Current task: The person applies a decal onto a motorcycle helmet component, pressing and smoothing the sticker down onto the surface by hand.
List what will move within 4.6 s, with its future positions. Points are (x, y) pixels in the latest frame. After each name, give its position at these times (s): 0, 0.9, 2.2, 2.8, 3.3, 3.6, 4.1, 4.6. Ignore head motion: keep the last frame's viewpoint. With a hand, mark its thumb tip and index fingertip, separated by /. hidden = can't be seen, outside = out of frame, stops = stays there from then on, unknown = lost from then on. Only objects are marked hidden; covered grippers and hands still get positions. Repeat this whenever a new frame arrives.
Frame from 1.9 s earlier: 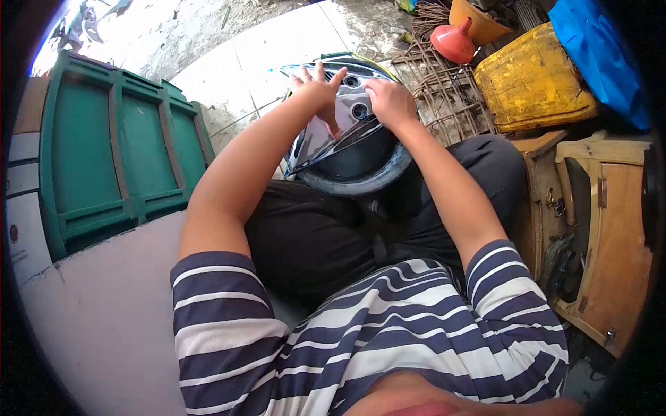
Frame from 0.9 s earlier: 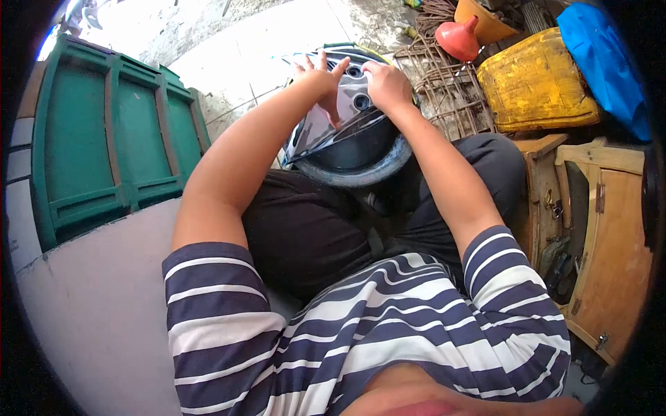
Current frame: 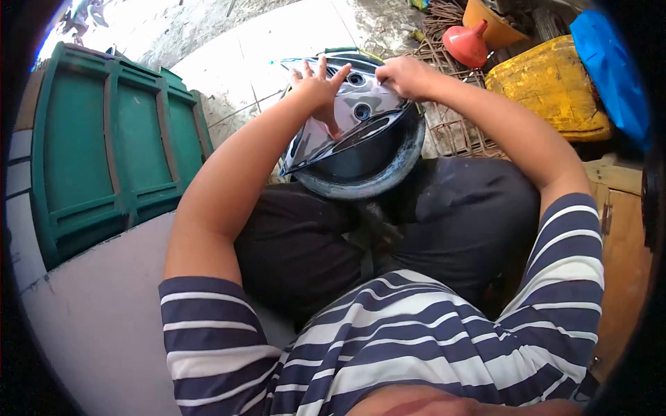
grey and blue patterned plastic panel: (346, 108) (343, 111) (334, 94) (345, 90) (351, 92) stops
small folded rubbing pad: (380, 80) (386, 87) (384, 80) (390, 76) (396, 73) (400, 71) (393, 80) (390, 86)
left hand: (332, 140)/(350, 64) (335, 101)/(311, 68) (322, 63)/(323, 50) (324, 59)/(311, 46) (340, 70)/(344, 53) stops
right hand: (386, 84)/(382, 80) (393, 87)/(378, 82) (392, 80)/(377, 75) (395, 66)/(381, 60) (399, 76)/(388, 70) (399, 69)/(395, 64) (393, 82)/(389, 79) (392, 86)/(388, 83)

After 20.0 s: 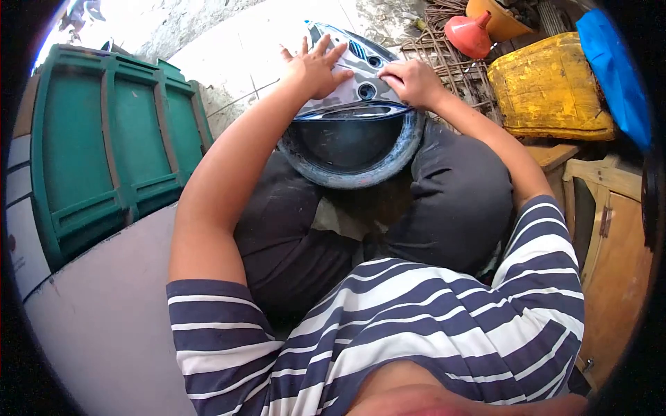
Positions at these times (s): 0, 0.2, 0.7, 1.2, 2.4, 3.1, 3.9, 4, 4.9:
small folded rubbing pad: (384, 75) (383, 76) (427, 67) (408, 84) (387, 73) (371, 73) (372, 71) (390, 70) (388, 71)
right hand: (385, 78)/(382, 75) (386, 76)/(382, 73) (429, 73)/(429, 64) (405, 88)/(407, 87) (389, 74)/(387, 70) (375, 77)/(371, 73) (373, 75)/(371, 72) (393, 69)/(391, 67) (390, 72)/(386, 68)

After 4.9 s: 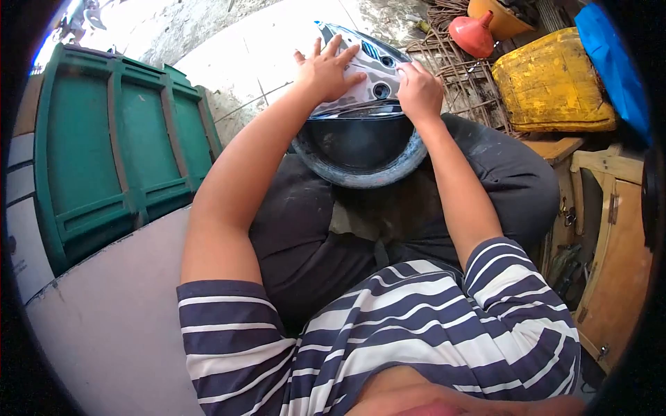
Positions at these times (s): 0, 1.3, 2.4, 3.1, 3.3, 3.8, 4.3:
small folded rubbing pad: (401, 71) (401, 73) (383, 60) (379, 63) (378, 61) (380, 65) (385, 64)
right hand: (403, 72)/(398, 68) (403, 77)/(398, 72) (385, 68)/(381, 63) (378, 69)/(379, 65) (378, 66)/(377, 62) (379, 63)/(378, 63) (383, 60)/(381, 60)

